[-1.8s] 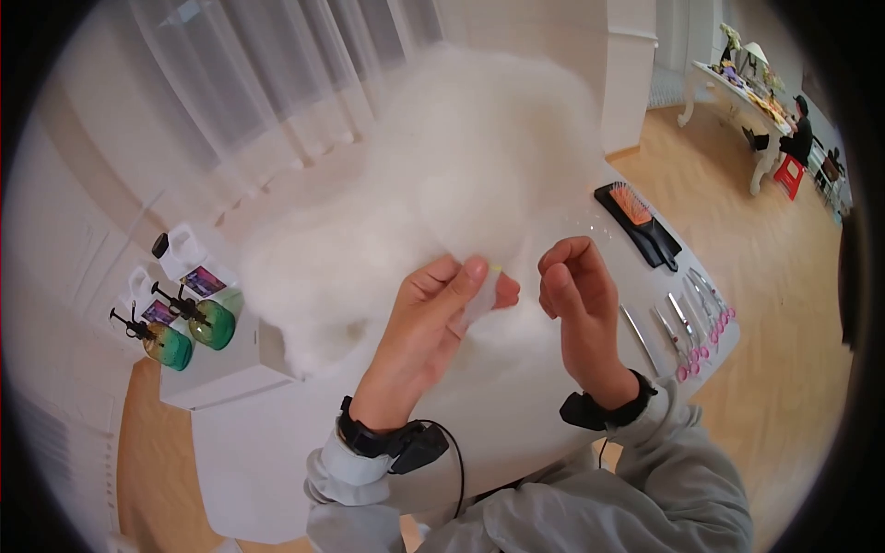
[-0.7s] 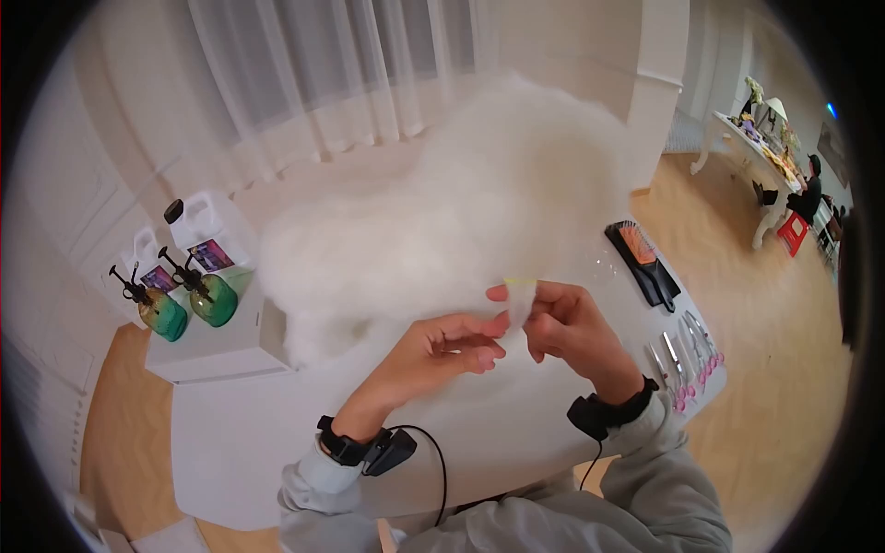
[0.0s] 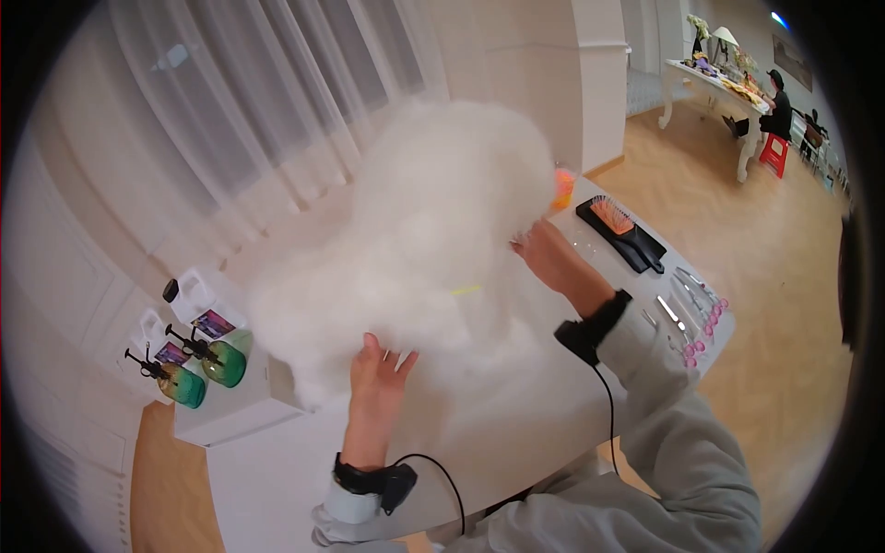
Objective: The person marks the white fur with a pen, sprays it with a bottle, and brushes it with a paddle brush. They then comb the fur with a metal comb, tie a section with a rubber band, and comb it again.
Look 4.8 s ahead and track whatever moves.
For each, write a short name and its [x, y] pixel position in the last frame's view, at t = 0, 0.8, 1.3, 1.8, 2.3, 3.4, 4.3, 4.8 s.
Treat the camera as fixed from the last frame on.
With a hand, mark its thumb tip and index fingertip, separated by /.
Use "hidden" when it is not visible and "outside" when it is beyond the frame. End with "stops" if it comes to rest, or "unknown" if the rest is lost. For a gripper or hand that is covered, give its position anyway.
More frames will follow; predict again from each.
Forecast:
fluffy white model dog: [408, 249] [436, 259] [331, 330] [321, 302] [337, 294] [360, 255] [377, 265] [390, 269]
yellow rubber band: [466, 290] [415, 334] hidden hidden hidden hidden hidden hidden
left hand: [369, 337]/[388, 328] [334, 292]/[368, 278] [381, 360]/[387, 335] [381, 355]/[395, 339] [346, 393]/[362, 382] [408, 336]/[395, 328] [403, 347]/[397, 348] [402, 371]/[393, 360]
right hand: [521, 203]/[504, 209] [398, 269]/[398, 272] [414, 305]/[421, 301] [398, 315]/[393, 278] [439, 249]/[410, 271] [439, 225]/[427, 225] [521, 225]/[499, 229] [594, 322]/[605, 303]

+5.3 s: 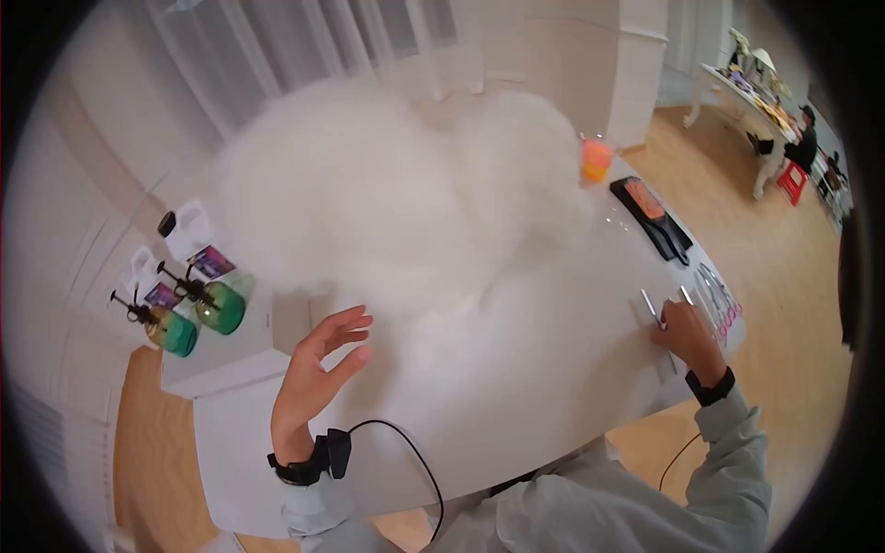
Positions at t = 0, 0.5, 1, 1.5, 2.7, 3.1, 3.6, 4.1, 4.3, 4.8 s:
fluffy white model dog: [408, 200] [408, 200] [370, 202] [386, 194] [379, 195] [380, 190] [373, 200] [368, 194] stops
metal comb: [657, 326] [599, 250] [402, 149] [465, 212] [484, 202] [492, 223] [431, 122] [420, 176] [430, 148] [488, 151]
left hand: [369, 350]/[359, 310] [383, 289]/[384, 257] [392, 294]/[409, 251] [368, 267]/[410, 231] [406, 309]/[393, 258] [372, 262]/[448, 242] [414, 215]/[483, 201] [466, 230]/[511, 262] [447, 266]/[480, 221] [368, 153]/[440, 144]
right hand: [659, 330]/[665, 324] [602, 261]/[588, 244] [466, 146]/[445, 133] [504, 182]/[494, 178] [524, 179]/[510, 176] [508, 210]/[501, 200] [476, 149]/[465, 125] [485, 197]/[448, 195] [498, 170]/[461, 169] [524, 168]/[520, 149]

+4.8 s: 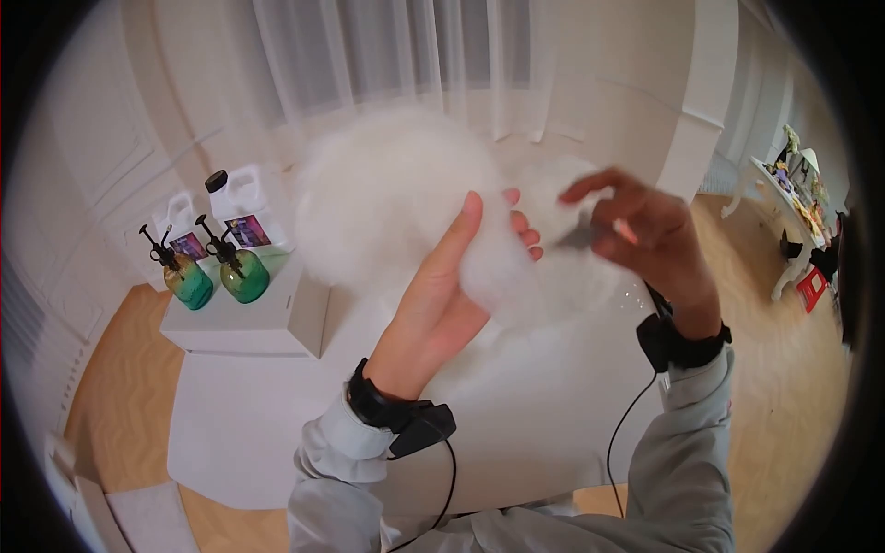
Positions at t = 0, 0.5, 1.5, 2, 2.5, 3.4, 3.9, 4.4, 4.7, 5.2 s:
fluffy white model dog: [436, 214] [458, 206] [475, 204] [478, 212] [496, 220] [480, 216] [505, 232] [538, 249] [549, 265] [553, 251]
metal comb: [578, 235] [547, 306] [531, 285] [556, 289] [563, 223] [534, 261] [556, 219] [598, 363] [671, 370] [654, 407]
left hand: [465, 193]/[519, 199] [461, 194]/[518, 187] [482, 224]/[511, 223] [525, 338]/[529, 245] [441, 220]/[507, 210] [536, 288]/[527, 258] [414, 271]/[503, 231] [435, 253]/[478, 220] [467, 260]/[490, 222] [464, 261]/[487, 225]
right hand: [590, 247]/[592, 232] [563, 292]/[558, 295] [568, 267]/[559, 264] [582, 274]/[573, 280] [560, 235]/[562, 223] [556, 255]/[552, 252] [568, 225]/[568, 220] [608, 379]/[609, 368] [671, 389]/[675, 382] [652, 425]/[656, 414]

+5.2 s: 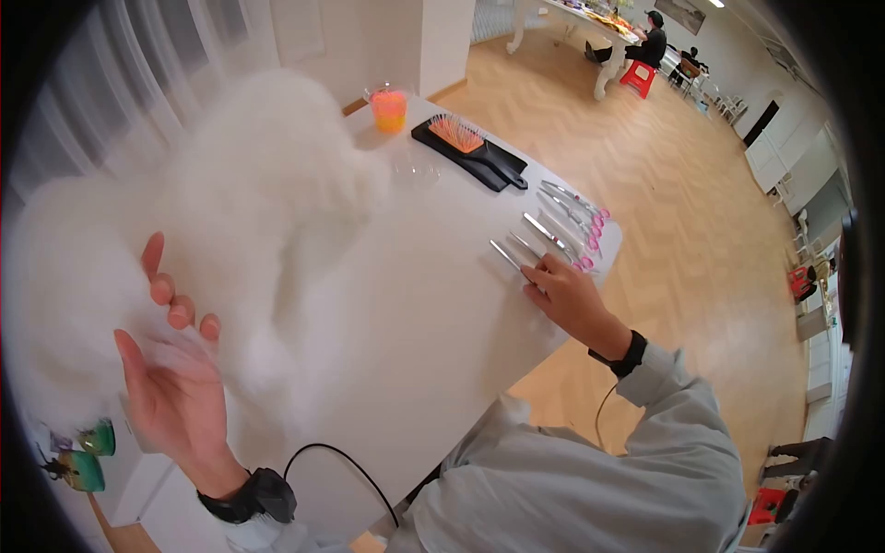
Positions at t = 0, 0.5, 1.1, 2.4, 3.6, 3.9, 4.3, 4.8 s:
fluffy white model dog: [201, 228] [194, 231] [139, 257] [63, 262] [76, 347] [76, 347] [107, 288] [74, 303]
metal comb: [520, 268] [520, 273] hidden hidden [451, 411] [451, 411] [451, 411] hidden
yellow rubber band: hidden hidden hidden hidden [240, 430] [231, 403] [160, 387] [163, 345]
left hand: [118, 334]/[151, 246] [117, 328]/[160, 241] [124, 339]/[168, 253] [135, 360]/[184, 273] [240, 443]/[232, 436] [231, 425]/[242, 421] [123, 391]/[145, 349] [66, 294]/[156, 245]
right hand: [530, 289]/[526, 276] [526, 290]/[524, 273] [390, 220]/[378, 216] [388, 85]/[391, 87] [247, 425]/[241, 412] [216, 385]/[203, 373] [207, 316]/[208, 318] [189, 358]/[220, 383]

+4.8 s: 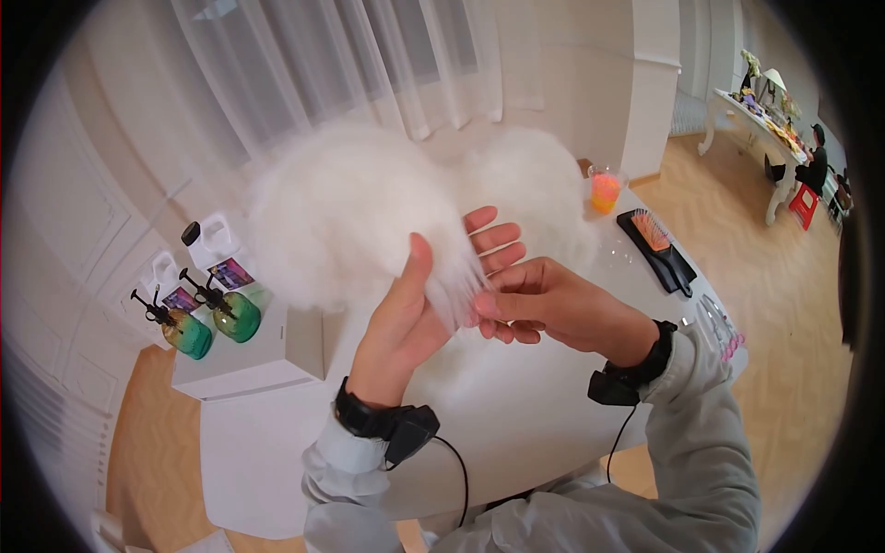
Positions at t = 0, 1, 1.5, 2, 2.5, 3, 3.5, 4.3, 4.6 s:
fluffy white model dog: [415, 221] [398, 216] stops
yellow rubber band: [438, 287] [491, 235] [478, 250] [468, 267] [461, 268] [463, 278] [473, 268] [456, 277] [462, 265]
left hand: [412, 212]/[488, 225] [490, 256]/[460, 322] [502, 266]/[464, 326] [500, 266]/[465, 331] [500, 358]/[505, 345] [435, 288]/[455, 289] [438, 271]/[443, 301] [444, 291]/[453, 304] [444, 262]/[470, 275]
right hand: [481, 302]/[481, 330] [483, 237]/[480, 248] [459, 254]/[465, 274] [444, 266]/[460, 282] [447, 273]/[459, 269] [452, 277]/[461, 268] [466, 268]/[476, 253] [471, 285]/[463, 285] [475, 291]/[464, 306]

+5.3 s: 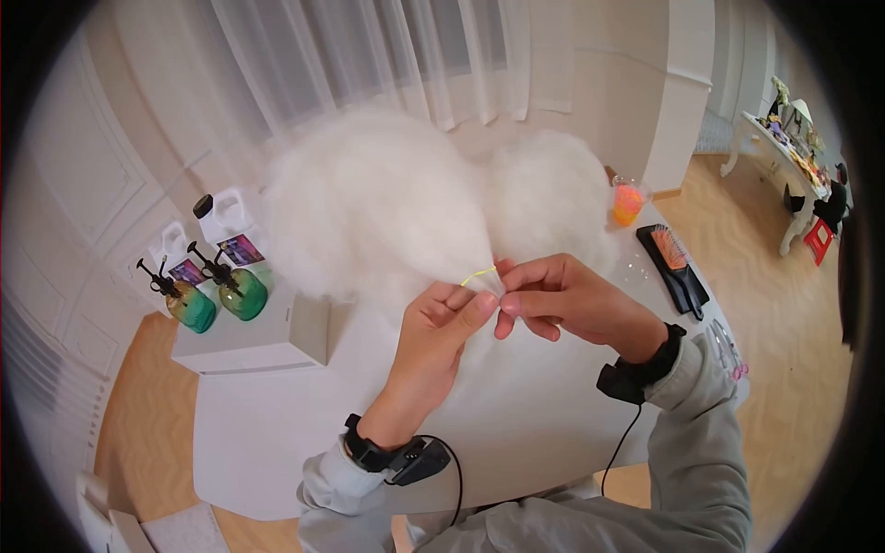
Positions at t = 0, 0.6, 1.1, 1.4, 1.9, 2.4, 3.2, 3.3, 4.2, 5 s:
left hand: [484, 290]/[500, 283] [473, 293]/[490, 299] [481, 298]/[495, 300] [483, 298]/[506, 303] [468, 336]/[473, 318] [451, 295]/[447, 292] [429, 293]/[430, 284] [446, 300]/[446, 292] [437, 280]/[447, 266] [436, 287]/[440, 283]
right hand: [506, 302]/[493, 312] [493, 282]/[498, 277] [502, 258]/[510, 256] [477, 287]/[493, 303] [470, 310]/[475, 284] [486, 284]/[489, 285] [487, 290]/[490, 290] [487, 292]/[490, 291] [485, 289]/[481, 287] [481, 275]/[477, 305]

